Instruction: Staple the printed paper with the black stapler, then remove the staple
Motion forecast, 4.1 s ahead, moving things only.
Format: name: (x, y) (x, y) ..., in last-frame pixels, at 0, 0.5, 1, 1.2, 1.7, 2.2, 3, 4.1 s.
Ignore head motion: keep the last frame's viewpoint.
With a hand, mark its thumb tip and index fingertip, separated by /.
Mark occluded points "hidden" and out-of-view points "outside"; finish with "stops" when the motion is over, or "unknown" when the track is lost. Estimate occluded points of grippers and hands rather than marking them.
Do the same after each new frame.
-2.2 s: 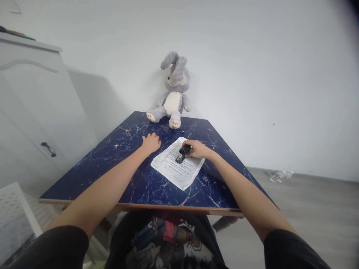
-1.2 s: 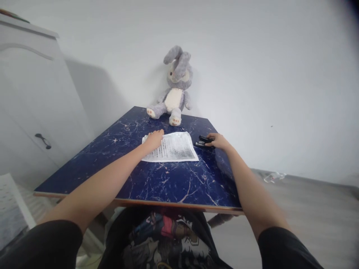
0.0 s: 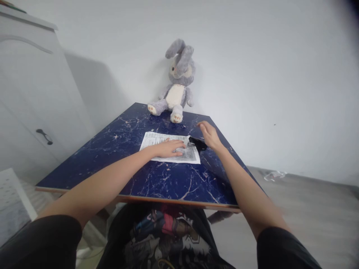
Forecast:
black stapler: (197, 143) (197, 142) (203, 141) (202, 129) (178, 145) (177, 144) (186, 136) (179, 144)
left hand: (184, 155)/(187, 150) (183, 154)/(183, 150) (182, 153)/(182, 150) (177, 144)/(179, 146) (166, 129)/(169, 135) (164, 125)/(167, 133) (159, 125)/(161, 123) (157, 131)/(158, 127)
right hand: (201, 125)/(195, 127) (184, 141)/(186, 141) (202, 143)/(203, 140) (200, 133)/(202, 131) (185, 141)/(181, 144) (180, 149)/(179, 144) (184, 140)/(186, 139) (203, 136)/(204, 136)

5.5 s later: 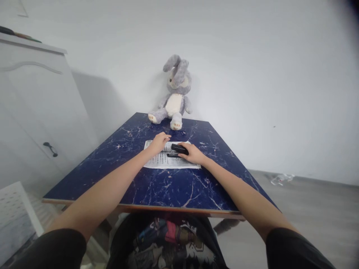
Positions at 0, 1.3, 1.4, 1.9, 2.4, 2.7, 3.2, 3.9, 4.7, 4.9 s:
left hand: (168, 139)/(172, 137) (173, 152)/(175, 150) (174, 152)/(175, 149) (173, 151)/(174, 149) (172, 147)/(175, 146) (171, 145)/(174, 144) (171, 146)/(173, 145) (172, 147)/(173, 146) stops

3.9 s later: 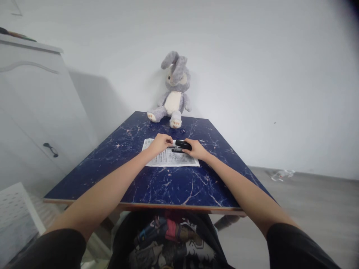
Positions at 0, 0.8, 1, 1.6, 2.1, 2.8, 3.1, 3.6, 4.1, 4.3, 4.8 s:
black stapler: (182, 146) (183, 146) (183, 146) (183, 146) (182, 146) (181, 149) (196, 156) (235, 153) (218, 144) (211, 141) (175, 137)
printed white paper: (170, 152) (170, 152) (170, 152) (170, 152) (170, 152) (170, 156) (185, 162) (220, 156) (212, 157) (210, 155) (180, 152)
left hand: (171, 145)/(173, 145) (172, 146)/(173, 144) (173, 147)/(173, 145) (174, 148)/(172, 147) (170, 149)/(170, 149) (174, 153)/(175, 147) (177, 147)/(175, 146) (175, 151)/(176, 153) (174, 152)/(175, 154) (174, 152)/(175, 154) (157, 133)/(159, 135)
right hand: (183, 150)/(183, 146) (183, 150)/(183, 146) (183, 150)/(183, 146) (183, 150)/(183, 146) (183, 150)/(183, 146) (179, 153)/(178, 147) (200, 164)/(195, 159) (240, 160)/(235, 155) (220, 146)/(215, 141) (212, 144)/(208, 135) (178, 140)/(171, 131)

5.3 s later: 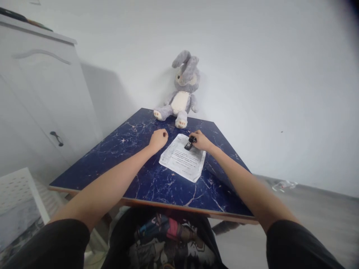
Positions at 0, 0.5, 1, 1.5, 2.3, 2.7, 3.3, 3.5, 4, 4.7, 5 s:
black stapler: (191, 143) (187, 156) (192, 153) (190, 153) (193, 149) (193, 145) (192, 150) (193, 150) (216, 146) (212, 150) (211, 152)
printed white paper: (183, 158) (173, 161) stops
left hand: (166, 135)/(169, 138) (174, 150)/(179, 149) (177, 144)/(182, 146) (179, 132)/(180, 142) (178, 132)/(180, 140) (181, 137)/(182, 141) (187, 152)/(186, 148) (189, 150)/(187, 147) (180, 149)/(179, 148) (178, 145)/(179, 144) (178, 146)/(180, 145)
right hand: (193, 143)/(189, 139) (185, 159)/(187, 157) (190, 145)/(187, 149) (197, 138)/(192, 150) (191, 153)/(188, 148) (197, 149)/(189, 142) (188, 154)/(188, 151) (188, 153)/(190, 150) (210, 146)/(213, 145) (208, 154)/(210, 151) (207, 155)/(210, 153)

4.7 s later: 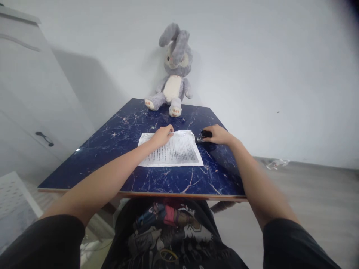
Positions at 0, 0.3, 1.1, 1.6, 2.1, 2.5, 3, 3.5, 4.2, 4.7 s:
black stapler: (207, 137) (206, 139) (204, 139) stops
left hand: (172, 135)/(173, 133) (172, 135)/(175, 134) (172, 136)/(175, 135) (172, 135)/(175, 135) (188, 154)/(197, 149) (189, 156)/(199, 150) (189, 156)/(199, 150) (190, 156)/(198, 151) stops
right hand: (203, 141)/(205, 138) (202, 142)/(206, 140) (200, 143)/(204, 141) (200, 143)/(203, 141) (200, 143)/(203, 141) (200, 143)/(204, 141) (196, 135)/(197, 140) (193, 131)/(196, 139) (194, 132)/(197, 138) (194, 137)/(196, 140)

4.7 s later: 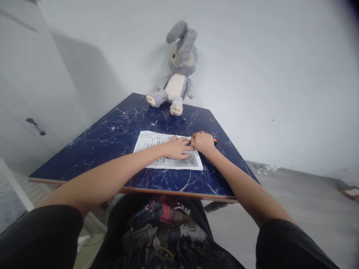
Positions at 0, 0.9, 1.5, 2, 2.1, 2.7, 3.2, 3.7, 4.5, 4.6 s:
black stapler: (202, 142) (204, 141) (204, 141) (199, 141) (201, 140) (209, 135) (184, 143) (193, 142) (191, 143) (188, 142)
left hand: (188, 155)/(195, 151) (188, 155)/(194, 152) (189, 155)/(193, 153) (189, 155)/(197, 148) (189, 155)/(197, 148) (187, 141)/(187, 142) (152, 123)/(155, 122) (160, 119)/(164, 120) (172, 119)/(175, 129) (171, 119)/(174, 128)
right hand: (194, 137)/(195, 140) (194, 139)/(195, 141) (193, 140)/(194, 142) (197, 134)/(197, 137) (199, 133)/(199, 137) (206, 137)/(206, 134) (180, 145)/(182, 143) (199, 145)/(188, 139) (195, 147)/(186, 137) (190, 149)/(183, 139)

